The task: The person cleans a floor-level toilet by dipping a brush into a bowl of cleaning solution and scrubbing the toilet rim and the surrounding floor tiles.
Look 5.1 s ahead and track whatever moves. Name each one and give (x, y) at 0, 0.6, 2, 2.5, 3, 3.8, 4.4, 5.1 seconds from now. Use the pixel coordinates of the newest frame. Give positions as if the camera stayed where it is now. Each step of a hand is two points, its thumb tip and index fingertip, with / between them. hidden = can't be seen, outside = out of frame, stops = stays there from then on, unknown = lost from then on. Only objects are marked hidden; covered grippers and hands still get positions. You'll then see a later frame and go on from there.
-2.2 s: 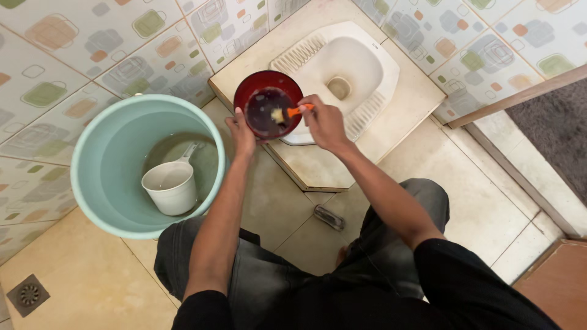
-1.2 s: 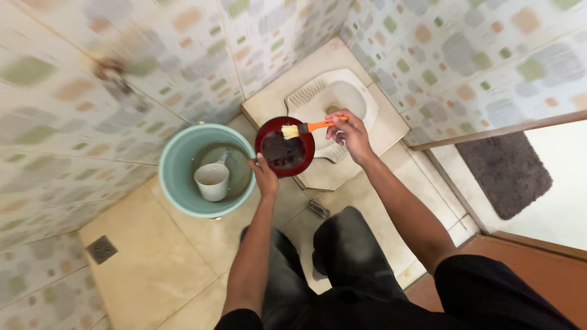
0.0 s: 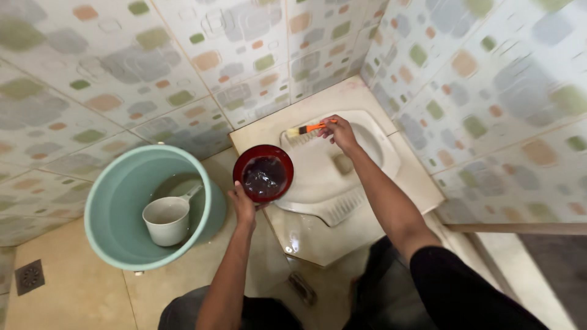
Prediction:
red bowl: (263, 173) (265, 172) (273, 175) (273, 172) (273, 173) (272, 171) (268, 171) (279, 170)
orange-handled brush: (311, 127) (297, 158) (328, 136) (302, 154) (327, 139) (307, 145) (299, 142) (289, 172)
left hand: (236, 183)/(240, 186) (239, 179)/(242, 182) (247, 182)/(255, 187) (247, 181)/(256, 186) (248, 179)/(256, 186) (246, 180)/(254, 184) (242, 180)/(249, 184) (253, 178)/(258, 183)
right hand: (328, 121)/(323, 122) (298, 166)/(295, 158) (334, 140)/(330, 139) (304, 163)/(301, 155) (327, 146)/(325, 138) (313, 152)/(307, 145) (303, 145)/(301, 148) (289, 174)/(292, 171)

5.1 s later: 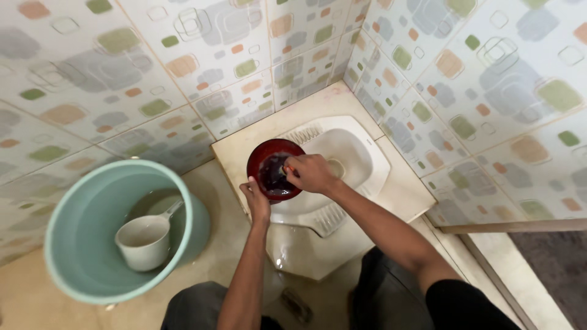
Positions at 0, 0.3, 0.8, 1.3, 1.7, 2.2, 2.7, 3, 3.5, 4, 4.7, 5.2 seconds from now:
red bowl: (276, 169) (282, 159) (234, 131) (232, 124) (243, 132) (241, 141) (242, 143) (240, 140) (242, 141) (243, 142) (259, 156) (260, 152)
orange-handled brush: (288, 169) (310, 147) (324, 59) (283, 154) (277, 163) (277, 177) (308, 155) (278, 165) (285, 172) (282, 178) (266, 168) (291, 152)
left hand: (249, 178)/(255, 184) (248, 170)/(254, 178) (188, 133)/(196, 143) (194, 130)/(205, 136) (210, 135)/(222, 141) (209, 139)/(214, 141) (209, 141)/(219, 145) (206, 140)/(215, 142) (209, 139)/(219, 142) (210, 140)/(220, 145) (229, 150)/(235, 158) (229, 148)/(235, 156)
right hand: (288, 170)/(291, 167) (316, 150)/(315, 145) (355, 54)/(347, 52) (295, 151)/(296, 150) (289, 162)/(286, 158) (289, 175)/(283, 176) (313, 159)/(315, 155) (287, 173)/(281, 165) (287, 177)/(288, 177) (292, 182)/(284, 172) (272, 169)/(273, 165) (309, 154)/(302, 151)

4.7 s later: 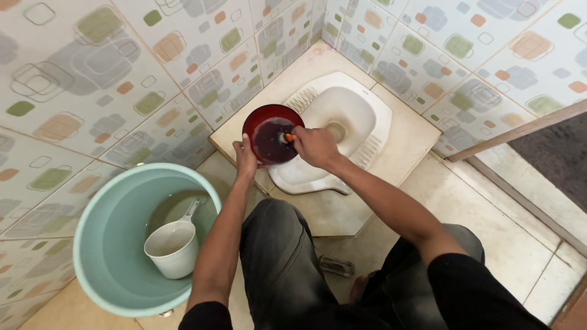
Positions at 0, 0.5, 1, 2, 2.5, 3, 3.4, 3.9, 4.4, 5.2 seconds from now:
red bowl: (273, 134) (273, 130) (279, 97) (286, 148) (285, 153) (283, 152) (288, 149) (283, 151) (286, 148) (290, 150)
orange-handled brush: (290, 138) (307, 119) (365, 19) (312, 117) (331, 112) (328, 111) (315, 140) (342, 98) (314, 120) (323, 113)
left hand: (244, 134)/(250, 143) (244, 132)/(249, 141) (238, 99)/(243, 115) (271, 167)/(273, 172) (269, 171)/(270, 174) (268, 172)/(273, 174) (271, 169)/(277, 171) (268, 173)/(274, 174) (271, 170)/(277, 171) (274, 170)/(279, 171)
right hand: (296, 137)/(295, 134) (324, 115)/(317, 115) (396, 5)/(381, 12) (320, 118)/(315, 117) (334, 113)/(333, 117) (333, 113)/(332, 115) (320, 136)/(312, 136) (345, 97)/(346, 100) (325, 121)/(315, 122) (315, 150)/(312, 152)

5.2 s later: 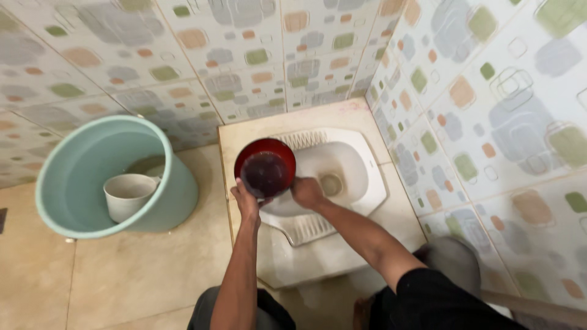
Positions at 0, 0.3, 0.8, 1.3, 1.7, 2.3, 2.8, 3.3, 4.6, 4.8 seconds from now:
red bowl: (265, 169) (266, 172) (276, 171) (278, 171) (278, 170) (260, 170) (234, 173) (230, 175) (247, 171) (253, 171)
orange-handled brush: (323, 152) (329, 151) (304, 159) (294, 177) (299, 170) (353, 154) (348, 155) (336, 154) (338, 181) (336, 179)
left hand: (237, 178)/(245, 182) (237, 183)/(244, 186) (248, 177)/(254, 183) (249, 177)/(256, 184) (251, 176)/(256, 183) (233, 178)/(236, 182) (205, 186)/(210, 186) (202, 188)/(206, 188) (218, 182)/(226, 184) (224, 182)/(232, 185)
right hand: (296, 182)/(294, 182) (335, 152)/(335, 152) (318, 151)/(314, 150) (301, 174)/(300, 173) (308, 162)/(306, 162) (358, 139)/(359, 142) (348, 154)/(351, 150) (342, 153)/(345, 155) (339, 180)/(343, 176) (336, 176)/(339, 172)

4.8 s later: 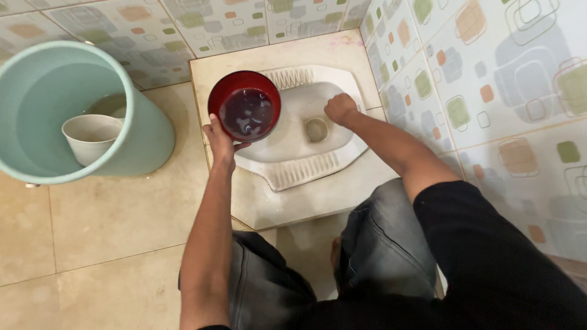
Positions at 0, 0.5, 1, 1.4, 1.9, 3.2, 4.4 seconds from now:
red bowl: (244, 106) (247, 106) (252, 104) (256, 94) (258, 60) (290, 78) (283, 71)
orange-handled brush: (334, 125) (331, 118) (337, 120) (390, 70) (421, 77) (294, 94) (340, 107)
left hand: (211, 115)/(221, 121) (213, 114)/(224, 121) (218, 113)/(228, 120) (213, 103)/(223, 113) (198, 54)/(212, 75) (268, 56)/(268, 70) (256, 50)/(260, 64)
right hand: (334, 121)/(337, 117) (340, 117)/(341, 118) (341, 113)/(337, 114) (407, 63)/(403, 67) (448, 83)/(438, 78) (300, 101)/(303, 98) (343, 116)/(343, 112)

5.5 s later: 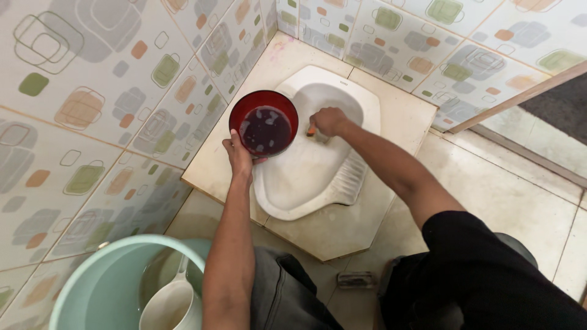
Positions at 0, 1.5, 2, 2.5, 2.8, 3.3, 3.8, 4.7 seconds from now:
red bowl: (263, 123) (265, 125) (262, 126) (265, 127) (270, 129) (289, 127) (293, 124) (293, 123)
orange-handled brush: (312, 130) (316, 133) (337, 125) (336, 134) (351, 111) (314, 121) (317, 125) (322, 114)
left hand: (231, 129)/(241, 137) (232, 131)/(241, 139) (227, 134)/(238, 141) (231, 133)/(240, 141) (237, 133)/(244, 142) (258, 129)/(262, 137) (262, 124)/(265, 132) (262, 124)/(263, 130)
right hand: (322, 126)/(315, 128) (324, 126)/(321, 127) (343, 116)/(344, 117) (344, 128)/(344, 128) (361, 104)/(365, 101) (323, 117)/(323, 113) (324, 121)/(329, 121) (332, 113)/(331, 112)

